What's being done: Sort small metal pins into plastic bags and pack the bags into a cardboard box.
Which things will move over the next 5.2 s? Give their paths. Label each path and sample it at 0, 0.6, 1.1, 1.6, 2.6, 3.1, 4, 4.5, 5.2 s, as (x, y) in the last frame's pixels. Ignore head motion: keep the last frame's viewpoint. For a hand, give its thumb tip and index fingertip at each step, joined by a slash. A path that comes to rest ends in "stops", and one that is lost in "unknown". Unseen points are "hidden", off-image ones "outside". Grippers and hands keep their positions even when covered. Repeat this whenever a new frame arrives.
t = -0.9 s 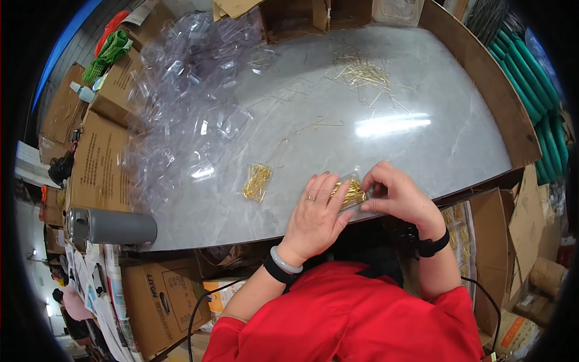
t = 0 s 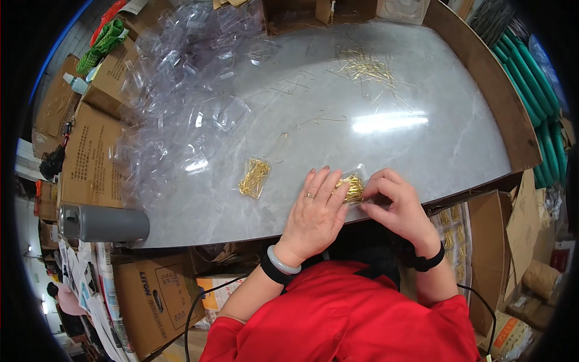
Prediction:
clear plastic pack of gold pins: (347, 189) (352, 190) (354, 187) (353, 190) (347, 186) (347, 189) (369, 181) (374, 183) (377, 184)
left hand: (344, 207)/(346, 183) (350, 209)/(348, 185) (351, 208)/(350, 181) (348, 207)/(349, 183) (346, 215)/(326, 161) (350, 235)/(331, 178) (366, 210)/(355, 170) (362, 205)/(363, 174) (361, 206)/(366, 174)
right hand: (367, 206)/(368, 195) (368, 210)/(376, 198) (374, 195)/(375, 191) (370, 202)/(367, 187) (345, 200)/(355, 165) (339, 209)/(346, 172) (362, 202)/(387, 153) (398, 185)/(407, 152) (407, 174)/(408, 151)

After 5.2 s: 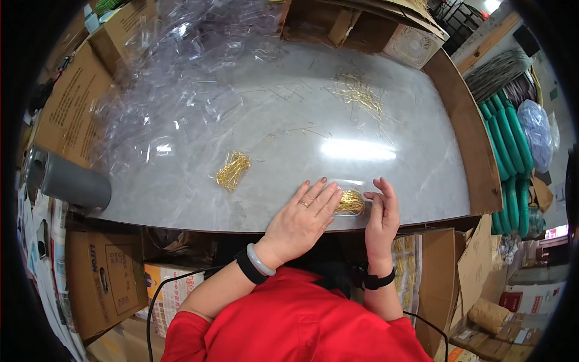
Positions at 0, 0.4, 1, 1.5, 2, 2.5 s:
clear plastic pack of gold pins: (347, 202) (346, 201) (345, 200) (416, 185) (389, 157) (358, 130)
left hand: (328, 219)/(340, 190) (328, 220)/(339, 191) (328, 221)/(337, 189) (321, 221)/(323, 184) (247, 196)/(234, 166) (248, 198)/(238, 169)
right hand: (376, 198)/(381, 178) (371, 192)/(374, 179) (345, 210)/(357, 182) (416, 191)/(422, 180) (413, 160)/(421, 145) (346, 145)/(353, 118)

